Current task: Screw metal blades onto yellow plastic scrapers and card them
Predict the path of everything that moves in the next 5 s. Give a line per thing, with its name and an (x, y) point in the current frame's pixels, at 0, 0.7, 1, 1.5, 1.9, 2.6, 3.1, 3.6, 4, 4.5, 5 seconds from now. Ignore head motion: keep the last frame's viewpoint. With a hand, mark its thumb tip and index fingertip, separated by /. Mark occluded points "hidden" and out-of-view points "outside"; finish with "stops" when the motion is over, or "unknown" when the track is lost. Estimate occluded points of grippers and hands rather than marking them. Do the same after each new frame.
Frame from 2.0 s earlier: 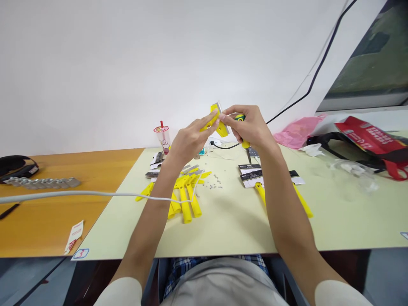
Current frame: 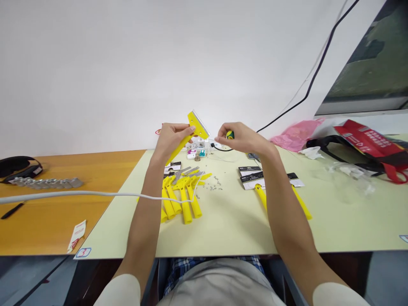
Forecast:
yellow scraper with metal blade: (190, 133) (182, 130) (184, 131) (191, 173) (185, 188) stops
green and yellow screwdriver: (231, 135) (219, 179) (222, 179) (224, 181) (221, 175) (213, 176) (216, 173) (220, 179) (218, 176) (209, 179) (207, 176)
left hand: (199, 127)/(198, 133) (188, 123)/(189, 129) (189, 125)/(191, 130) (203, 166)/(197, 169) (197, 180)/(192, 181) (197, 181)/(195, 183) (196, 181)/(193, 183) (194, 176)/(191, 179) (197, 177)/(193, 181) (197, 178)/(194, 182) (192, 176)/(192, 179)
right hand: (215, 141)/(220, 143) (221, 190)/(219, 188) (221, 190)/(222, 188) (224, 189)/(223, 189) (214, 180)/(214, 180) (186, 178)/(194, 171) (193, 170)/(198, 167) (217, 188)/(215, 187) (212, 178)/(212, 180) (199, 181)/(198, 182) (198, 185)/(195, 180)

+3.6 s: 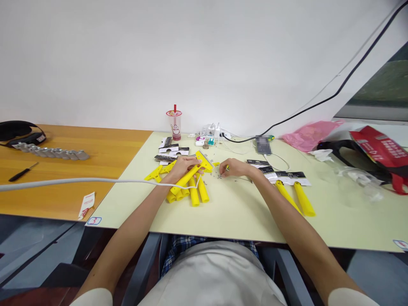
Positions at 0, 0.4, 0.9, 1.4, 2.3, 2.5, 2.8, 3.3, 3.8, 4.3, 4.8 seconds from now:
yellow scraper with metal blade: (192, 172) (193, 173) (194, 174) (192, 171) (204, 162) (206, 160) (207, 158) (212, 127) (241, 112) (210, 97) (204, 96)
green and yellow screwdriver: (228, 168) (226, 165) (218, 167) (217, 164) hidden hidden hidden (262, 114) (305, 103) (251, 134) (239, 159)
left hand: (205, 162)/(200, 165) (207, 164)/(202, 167) (207, 165)/(203, 168) (202, 162)/(201, 165) (203, 169)/(215, 156) (202, 169)/(216, 155) (203, 169)/(216, 156) (221, 130)/(214, 114) (249, 116)/(237, 99) (218, 98)/(207, 83) (209, 99)/(200, 82)
right hand: (223, 177)/(222, 175) (219, 167)/(219, 169) (208, 168)/(206, 169) (207, 172)/(204, 167) (222, 161)/(211, 161) (222, 160)/(212, 160) (222, 159)/(213, 160) (240, 111)/(237, 113) (277, 91)/(268, 102) (242, 132)/(236, 127) (229, 161)/(237, 157)

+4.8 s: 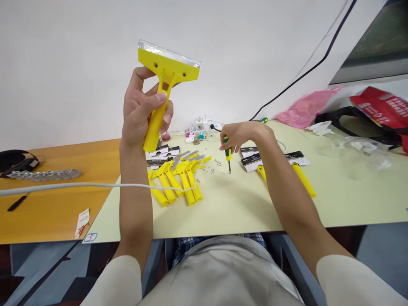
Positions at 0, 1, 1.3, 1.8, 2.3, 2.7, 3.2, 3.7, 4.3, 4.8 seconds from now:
yellow scraper with metal blade: (163, 91) (179, 96) (181, 97) (181, 98) (181, 99) (180, 98) (183, 102) (189, 120) (202, 143) (200, 142)
green and yellow screwdriver: (228, 150) (207, 156) (199, 156) (197, 157) (199, 157) (224, 154) (230, 152) (233, 130) (237, 108) (238, 112)
yellow plastic scraper handle: (194, 184) (194, 184) (194, 184) (193, 186) (186, 190) stops
yellow plastic scraper handle: (187, 188) (187, 188) (187, 188) (186, 189) (179, 193) stops
left hand: (168, 94)/(155, 76) (185, 103)/(175, 87) (186, 104)/(177, 87) (190, 105)/(178, 88) (189, 105)/(177, 85) (187, 105)/(176, 87) (188, 106)/(176, 89) (198, 118)/(192, 107) (212, 138)/(212, 134) (209, 137)/(211, 133)
right hand: (217, 154)/(225, 149) (205, 164)/(205, 157) (199, 163)/(198, 156) (195, 165)/(194, 159) (196, 165)/(196, 157) (219, 158)/(221, 150) (225, 156)/(227, 148) (226, 132)/(232, 126) (229, 109)/(237, 107) (228, 114)/(238, 112)

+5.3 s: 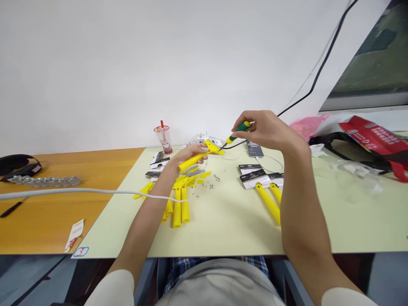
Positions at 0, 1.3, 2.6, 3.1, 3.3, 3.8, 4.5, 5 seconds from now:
green and yellow screwdriver: (236, 133) (236, 133) (236, 133) (235, 133) (236, 133) (231, 136) (226, 138) (228, 155)
left hand: (210, 152)/(208, 147) (209, 152)/(209, 148) (208, 152)/(208, 148) (209, 152)/(208, 148) (209, 153)/(209, 148) (209, 151)/(209, 148) (208, 153)/(213, 149) (213, 160)/(213, 158)
right hand: (228, 134)/(237, 133) (228, 135)/(237, 133) (228, 136)/(236, 133) (228, 135)/(237, 133) (229, 135)/(237, 133) (224, 138)/(231, 135) (218, 143)/(225, 140) (221, 157)/(227, 152)

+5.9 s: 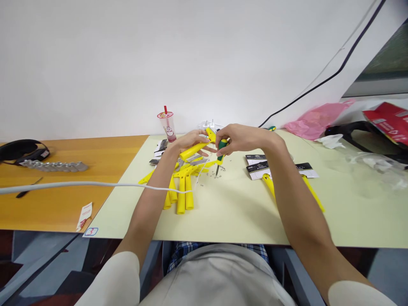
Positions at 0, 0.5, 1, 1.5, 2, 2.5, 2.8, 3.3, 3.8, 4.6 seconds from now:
green and yellow screwdriver: (221, 152) (203, 165) (215, 152) (241, 120) (241, 119) (240, 120) (239, 121) (238, 120) stops
left hand: (213, 142)/(211, 137) (203, 137)/(203, 131) (206, 137)/(204, 132) (210, 141)/(211, 138) (208, 141)/(211, 137) stops
right hand: (216, 156)/(218, 151) (201, 172)/(201, 165) (212, 154)/(215, 149) (233, 123)/(241, 119) (231, 122)/(240, 119) (232, 123)/(240, 120) (231, 123)/(240, 121) (231, 123)/(240, 120) (231, 123)/(239, 119) (221, 118)/(231, 121)

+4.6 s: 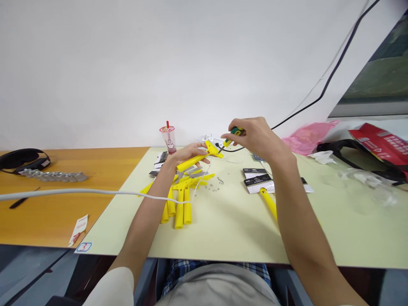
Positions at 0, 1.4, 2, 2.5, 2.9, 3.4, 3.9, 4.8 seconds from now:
yellow scraper with metal blade: (200, 157) (211, 145) (211, 145) (212, 146) (210, 145) (207, 142) (206, 144) (180, 137)
green and yellow screwdriver: (232, 137) (259, 112) (265, 109) (261, 108) (254, 111) (247, 114) (241, 118) (218, 151)
left hand: (209, 153)/(211, 149) (222, 137)/(214, 129) (226, 133)/(214, 127) (224, 133)/(213, 127) (221, 134)/(211, 127) (218, 134)/(208, 127) (216, 137)/(208, 130) (188, 131)/(181, 124)
right hand: (220, 135)/(228, 138) (247, 118)/(253, 104) (249, 119)/(261, 99) (246, 115)/(254, 93) (240, 118)/(248, 96) (235, 118)/(243, 97) (230, 123)/(234, 108) (208, 157)/(220, 145)

